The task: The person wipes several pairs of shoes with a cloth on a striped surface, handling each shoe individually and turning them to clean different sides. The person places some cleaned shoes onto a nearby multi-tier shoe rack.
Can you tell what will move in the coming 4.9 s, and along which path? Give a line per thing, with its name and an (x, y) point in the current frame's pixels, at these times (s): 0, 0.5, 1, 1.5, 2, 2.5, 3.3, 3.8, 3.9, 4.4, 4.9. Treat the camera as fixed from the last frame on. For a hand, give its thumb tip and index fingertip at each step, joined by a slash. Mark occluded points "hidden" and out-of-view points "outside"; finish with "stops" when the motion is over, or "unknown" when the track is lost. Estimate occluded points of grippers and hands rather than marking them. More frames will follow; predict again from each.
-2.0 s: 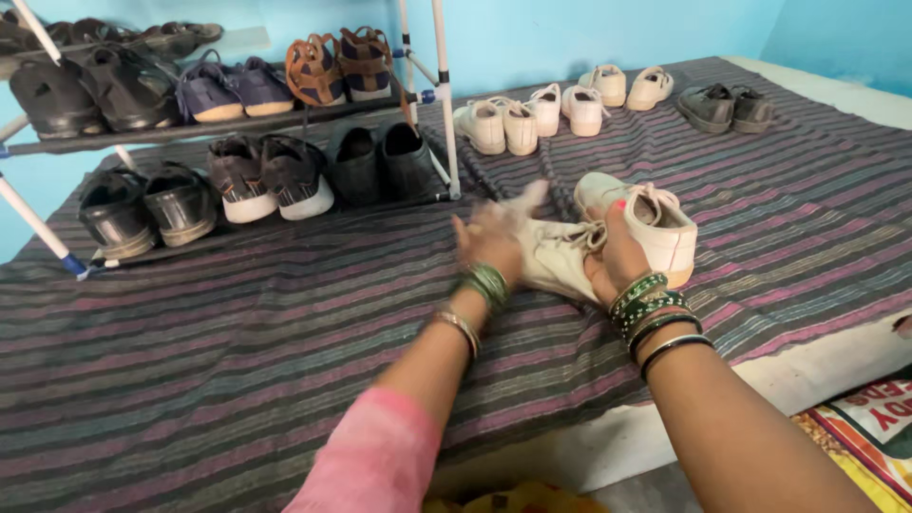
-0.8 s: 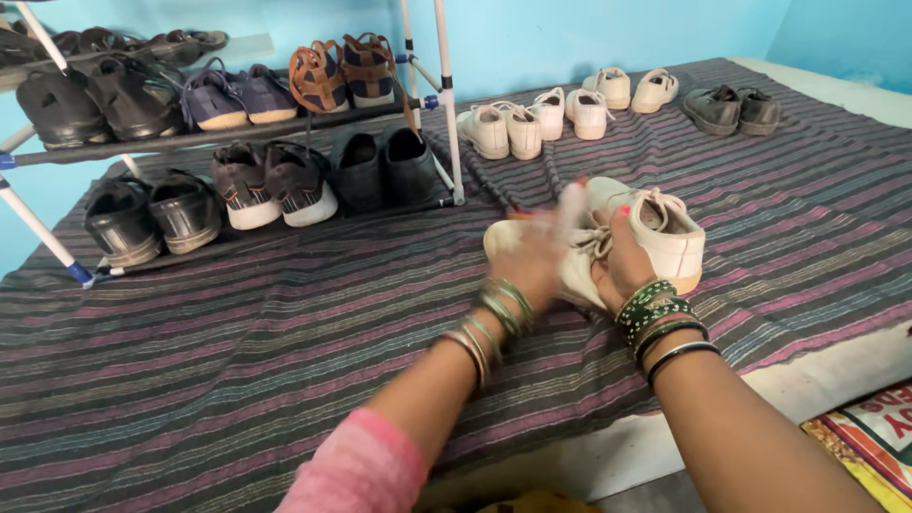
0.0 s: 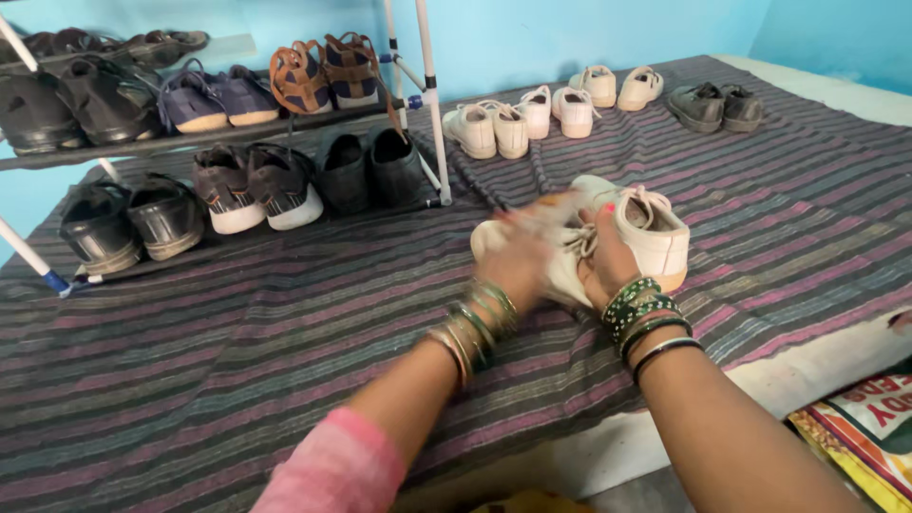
cream lace-up sneaker: (563, 265) (557, 262) (557, 275) (577, 257) (534, 291) (531, 288) (541, 289) (549, 293) (538, 287) (545, 267) (547, 261)
white and orange wiping cloth: (542, 217) (510, 209) (519, 228) (520, 217) (501, 239) (470, 222) (515, 238) (562, 252) (518, 214) (500, 203) (489, 217)
left hand: (550, 257)/(549, 221) (537, 238)/(532, 213) (513, 242)/(511, 218) (522, 226)/(519, 224) (514, 228)/(494, 239) (489, 238)/(479, 240) (518, 253)/(505, 255) (552, 276)/(547, 269) (505, 228)/(505, 231) (495, 235)/(496, 216) (477, 256)/(489, 222)
right hand: (610, 209)/(577, 210) (613, 206)/(578, 207) (556, 251)/(582, 222) (591, 250)/(603, 239) (595, 258)/(587, 281) (617, 251)/(582, 271) (622, 250)/(588, 262) (630, 250)/(583, 263) (622, 255)/(578, 266) (614, 260)/(594, 252) (607, 262)/(592, 258)

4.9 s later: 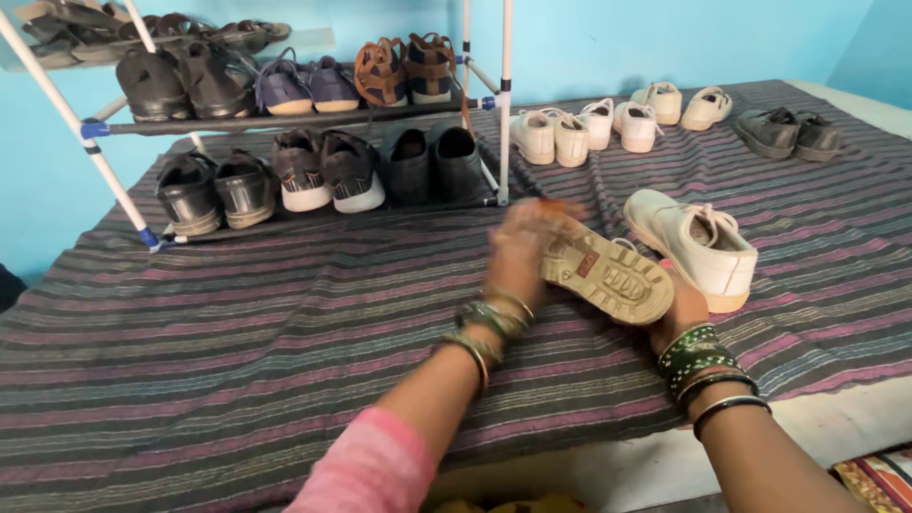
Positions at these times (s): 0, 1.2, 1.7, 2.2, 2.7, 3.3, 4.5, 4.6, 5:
cream lace-up sneaker: (593, 266) (545, 290) (541, 288) (542, 294) (556, 308) (560, 313) (556, 286) (571, 285) (574, 285)
white and orange wiping cloth: (544, 217) (489, 203) (478, 227) (509, 233) (525, 245) (526, 237) (469, 243) (515, 235) (527, 239)
left hand: (530, 253)/(544, 222) (476, 201)/(474, 174) (491, 232)/(494, 231) (498, 233)/(501, 228) (525, 252)/(527, 253) (529, 249)/(531, 242) (508, 259)/(520, 232) (541, 278)/(555, 240) (559, 274)/(565, 240)
right hand: (653, 272)/(638, 268) (598, 311)/(605, 285) (598, 301)/(607, 278) (601, 329)/(609, 286) (601, 345)/(616, 300) (604, 350)/(655, 270) (620, 294)/(623, 278) (621, 289)/(631, 267) (615, 279)/(634, 255)

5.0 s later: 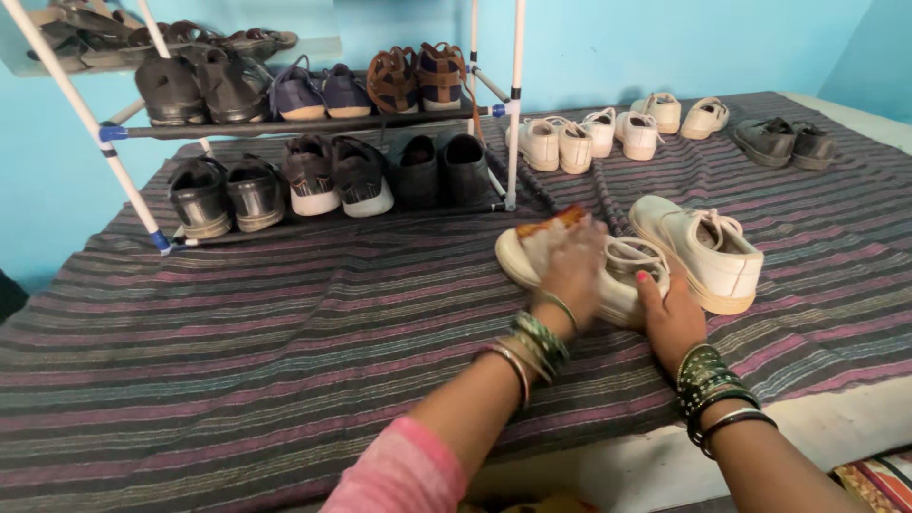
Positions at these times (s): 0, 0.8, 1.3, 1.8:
white and orange wiping cloth: (550, 235) (512, 211) (525, 220) (533, 219)
left hand: (581, 270)/(588, 237) (545, 229)/(527, 196) (573, 231)/(559, 195) (567, 231)/(556, 199)

